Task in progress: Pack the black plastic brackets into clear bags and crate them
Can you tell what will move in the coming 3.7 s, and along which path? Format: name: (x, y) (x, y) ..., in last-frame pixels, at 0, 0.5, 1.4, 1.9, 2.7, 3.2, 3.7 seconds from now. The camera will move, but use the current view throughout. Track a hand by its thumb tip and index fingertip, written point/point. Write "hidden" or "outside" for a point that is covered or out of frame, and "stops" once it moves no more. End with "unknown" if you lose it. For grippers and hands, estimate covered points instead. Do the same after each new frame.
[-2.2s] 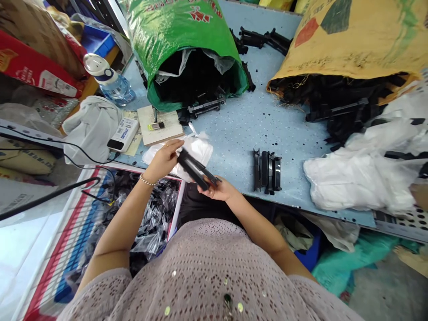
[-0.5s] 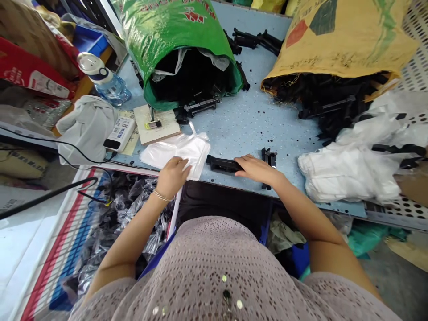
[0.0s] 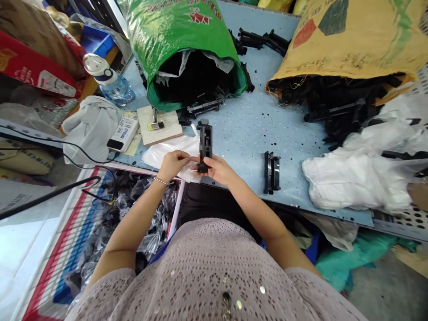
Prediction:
black plastic bracket: (205, 145) (202, 160) (174, 183) hidden hidden hidden hidden
black plastic bracket: (272, 172) (272, 172) (272, 172) (268, 173) (266, 173) (211, 155) (200, 151)
clear plastic bag: (189, 164) (185, 158) (181, 188) hidden hidden hidden hidden
clear plastic bag: hidden hidden hidden hidden hidden (192, 164) (183, 159)
left hand: (187, 159)/(187, 159) (178, 150)/(185, 138) (170, 210)/(179, 203) (174, 195)/(173, 194) (198, 166)/(190, 159) (193, 159)/(190, 160) (170, 156)/(176, 155)
right hand: (204, 160)/(201, 158) (206, 165)/(199, 170) (234, 186)/(224, 175) (261, 167)/(258, 161) (270, 180)/(270, 178) (215, 167)/(211, 164) (205, 161)/(203, 162)

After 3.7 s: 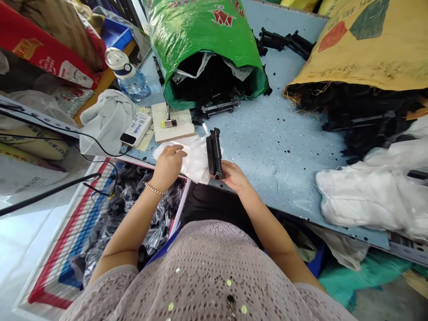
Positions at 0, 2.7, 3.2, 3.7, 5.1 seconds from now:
green woven sack: (206, 45) (212, 20) (222, 8) (236, 37) (258, 47)
left hand: (182, 155)/(188, 155) (176, 87)/(165, 79) (223, 63)/(227, 61) (211, 84)/(214, 86) (269, 155)/(261, 143)
right hand: (216, 164)/(214, 164) (259, 116)/(262, 103) (280, 75)/(274, 75) (299, 97)/(293, 99) (258, 177)/(258, 171)

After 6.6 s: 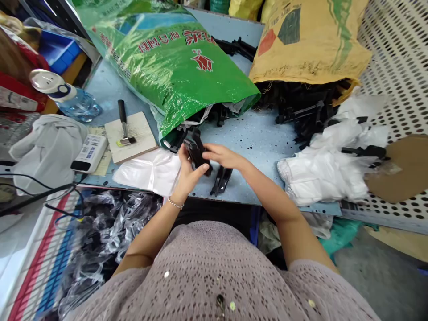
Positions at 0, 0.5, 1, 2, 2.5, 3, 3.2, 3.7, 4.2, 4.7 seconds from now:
black plastic bracket: (197, 150) (214, 167) (209, 166) (234, 176) stops
black plastic bracket: hidden hidden hidden (215, 153) (200, 160) (222, 170) stops
black plastic bracket: hidden hidden hidden hidden hidden hidden (226, 138) (222, 157) (203, 161) (209, 173)
left hand: (206, 163)/(191, 146) (214, 162)/(209, 145) (214, 164)/(206, 149) (219, 155)/(217, 159) (205, 158)/(198, 147) (206, 166)/(203, 153) (205, 150)/(215, 146) (217, 160)/(214, 144) (198, 154)/(199, 148) (205, 165)/(201, 158)
right hand: (201, 152)/(198, 153) (221, 153)/(219, 161) (215, 137)/(216, 139) (223, 142)/(221, 151) (211, 150)/(211, 152) unknown

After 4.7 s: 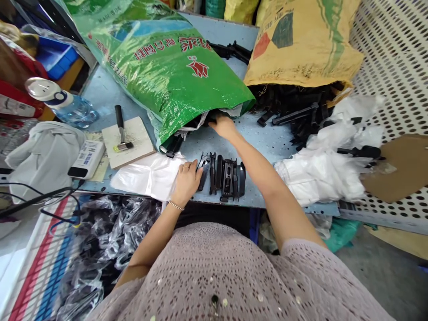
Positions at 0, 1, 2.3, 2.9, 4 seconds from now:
black plastic bracket: hidden (198, 167) (203, 172) (174, 163) (176, 182)
clear plastic bag: hidden hidden hidden (156, 182) (172, 180)
left hand: (202, 168)/(198, 161) (203, 158)/(211, 159) (169, 182)/(168, 183) (152, 176)/(143, 175) (175, 215)/(186, 201)
right hand: (211, 124)/(214, 121) (205, 189)/(208, 186) (207, 184)/(204, 179) (172, 176)/(170, 175) (183, 196)/(184, 198)

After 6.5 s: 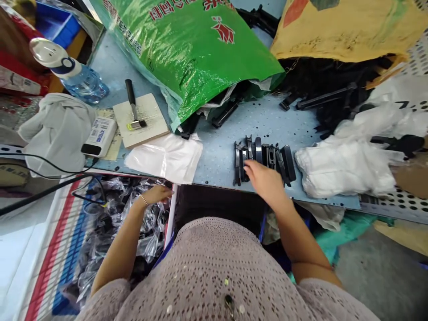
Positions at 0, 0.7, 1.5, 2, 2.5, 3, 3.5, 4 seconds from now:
black plastic bracket: (255, 150) (255, 150) (255, 150) (255, 150) (244, 153) (223, 147) (186, 143) (194, 148)
black plastic bracket: (241, 161) (212, 145) (183, 168) (135, 218) hidden hidden hidden hidden
clear plastic bag: hidden (184, 165) (177, 161) (135, 212) hidden hidden hidden hidden
right hand: (240, 172)/(238, 171) (209, 160)/(206, 163) (188, 175)/(187, 180) (226, 167)/(221, 159) (258, 150)/(250, 138) (235, 153)/(234, 149) (191, 155)/(189, 157) (197, 162)/(196, 165)

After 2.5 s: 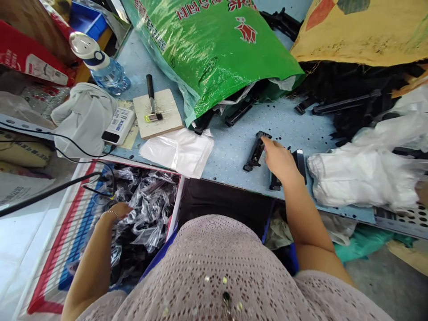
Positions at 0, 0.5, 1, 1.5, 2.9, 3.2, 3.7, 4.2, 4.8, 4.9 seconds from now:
black plastic bracket: (276, 181) (276, 181) (276, 181) (276, 181) (276, 181) (276, 181) (276, 181) (273, 168) (246, 141) (239, 139)
black plastic bracket: (256, 152) (236, 144) (201, 135) (210, 139) (222, 161) (220, 160) (174, 199) hidden hidden hidden
clear plastic bag: hidden hidden (186, 157) (192, 159) (196, 155) (206, 155) (172, 193) hidden hidden hidden
right hand: (270, 150)/(262, 138) (247, 152)/(245, 148) (204, 150)/(201, 152) (209, 157)/(207, 160) (223, 173)/(219, 181) (219, 170)/(214, 179) (226, 189)/(219, 180) (283, 164)/(271, 153) (241, 156)/(235, 156) (230, 154)/(223, 156)

